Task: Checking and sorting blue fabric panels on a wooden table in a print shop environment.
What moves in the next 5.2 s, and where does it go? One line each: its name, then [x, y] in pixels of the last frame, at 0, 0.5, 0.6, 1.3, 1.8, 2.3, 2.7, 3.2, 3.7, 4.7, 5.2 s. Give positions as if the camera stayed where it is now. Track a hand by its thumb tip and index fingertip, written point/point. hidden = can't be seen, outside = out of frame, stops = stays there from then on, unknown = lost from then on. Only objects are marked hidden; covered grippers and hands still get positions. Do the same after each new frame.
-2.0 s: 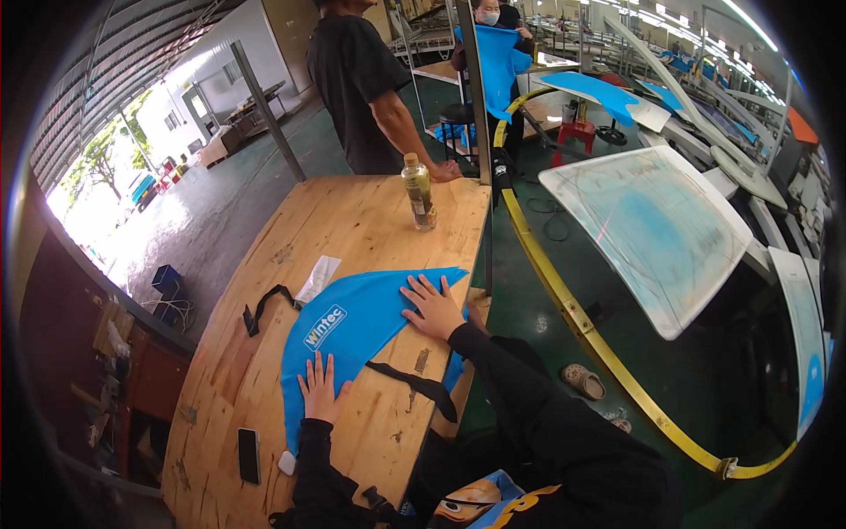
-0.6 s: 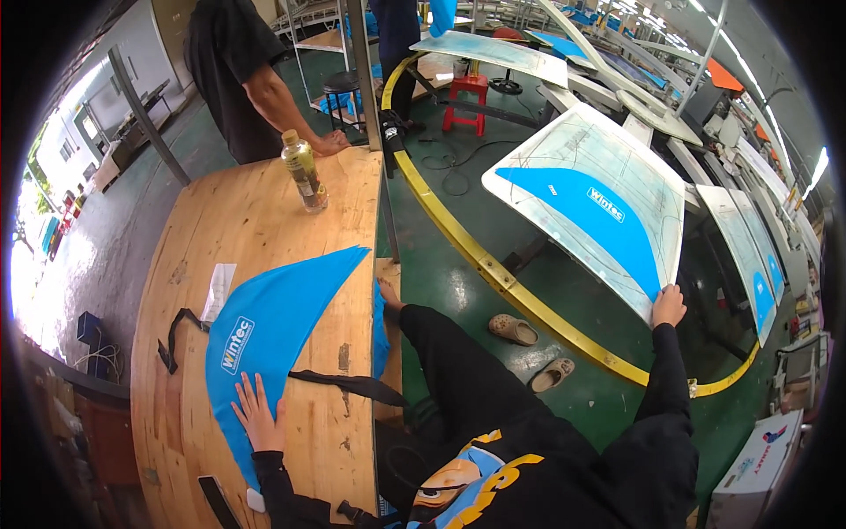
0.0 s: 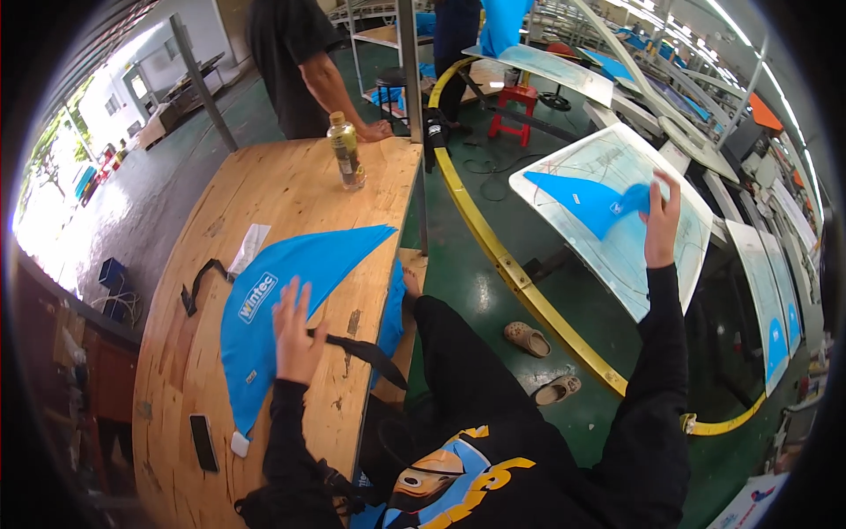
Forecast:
blue Wintec fabric panel: [598, 202] [514, 164] [513, 198] [511, 282] [277, 319] [240, 281] [263, 299] [250, 292] [265, 300] [272, 301] [277, 298]
left hand: [323, 324]/[306, 287] [487, 280]/[446, 206] [506, 340]/[474, 257] [400, 410]/[396, 400] [210, 383]/[206, 379] [210, 399]/[209, 394] [233, 406]/[233, 398] [203, 406]/[200, 399] [228, 419]/[227, 414] [269, 377]/[250, 356] [265, 388]/[239, 368]
right hand: [655, 188]/[655, 177] [640, 112]/[604, 20] [627, 109]/[604, 18] [680, 104]/[671, 60] [365, 115]/[354, 109] [353, 198]/[350, 198] [362, 211]/[359, 210] [352, 190]/[349, 190] [375, 216]/[373, 212] [327, 264]/[317, 241] [336, 259]/[328, 236]

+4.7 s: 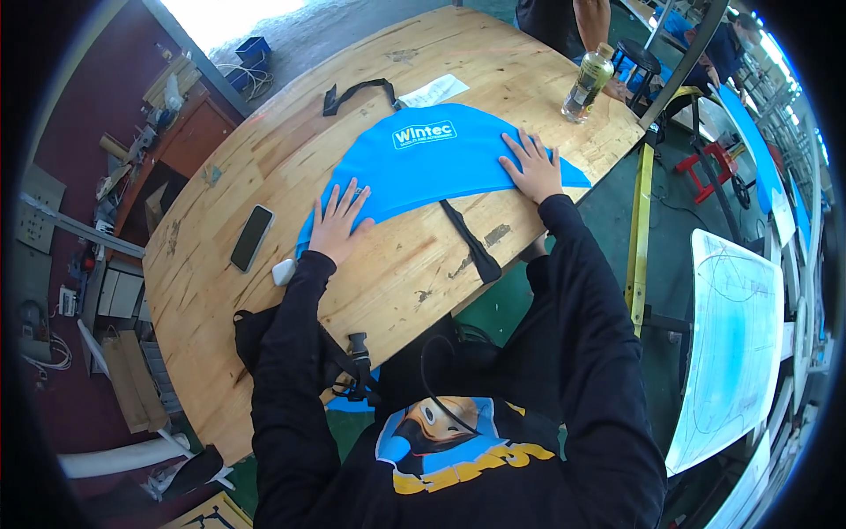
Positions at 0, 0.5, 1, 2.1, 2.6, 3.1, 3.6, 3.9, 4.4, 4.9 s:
left hand: [366, 220]/[363, 188] [354, 227]/[341, 192] [360, 235]/[351, 196] [335, 223]/[333, 218] [340, 220]/[338, 217] [364, 214]/[362, 190] [394, 216]/[391, 178] [427, 196]/[423, 164] [360, 224]/[350, 187] [341, 234]/[325, 195]

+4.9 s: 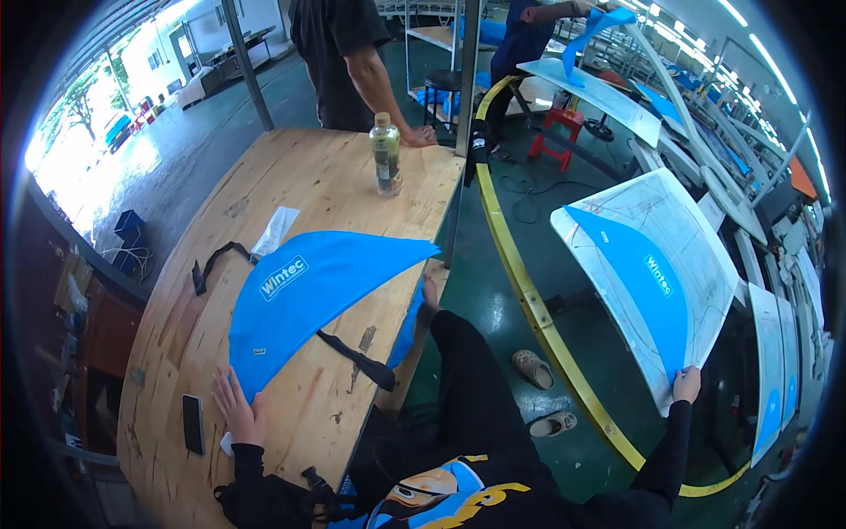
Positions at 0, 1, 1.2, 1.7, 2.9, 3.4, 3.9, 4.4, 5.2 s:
blue Wintec fabric panel: [648, 280] [632, 211] [573, 218] [510, 300] [279, 263] [297, 286] [297, 292] [301, 286] [301, 286]
left hand: [256, 394]/[227, 368] [539, 306]/[522, 229] [554, 325]/[526, 237] [466, 387]/[466, 360] [209, 377]/[209, 361] [224, 395]/[224, 388] [223, 411]/[224, 407] [280, 361]/[266, 337] [307, 360]/[289, 332]
right hand: [680, 372]/[686, 373] [720, 232]/[710, 186] [732, 262]/[714, 167] [730, 245]/[717, 126] [388, 189]/[381, 189] [403, 221]/[403, 216] [423, 229]/[424, 224] [447, 322]/[452, 312] [432, 411]/[374, 416]

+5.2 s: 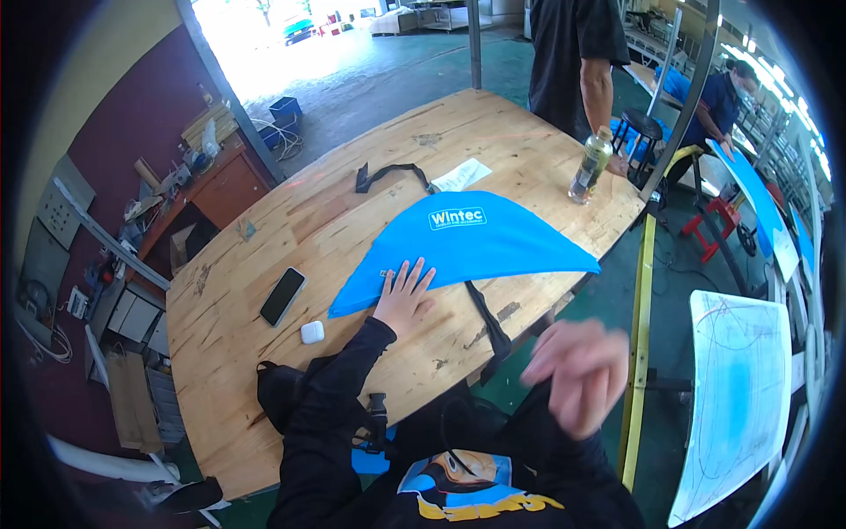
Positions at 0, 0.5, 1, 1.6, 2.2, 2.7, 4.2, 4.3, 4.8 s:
blue Wintec fabric panel: hidden hidden hidden hidden hidden hidden [673, 322] [651, 356] [489, 214]
left hand: [435, 302]/[435, 269] [431, 304]/[431, 272] [427, 306]/[429, 274] [417, 313]/[429, 277] unknown
right hand: [612, 384]/[559, 369] [625, 483]/outside [649, 472]/outside [669, 409]/[652, 407] outside [707, 493]/[708, 498] unknown

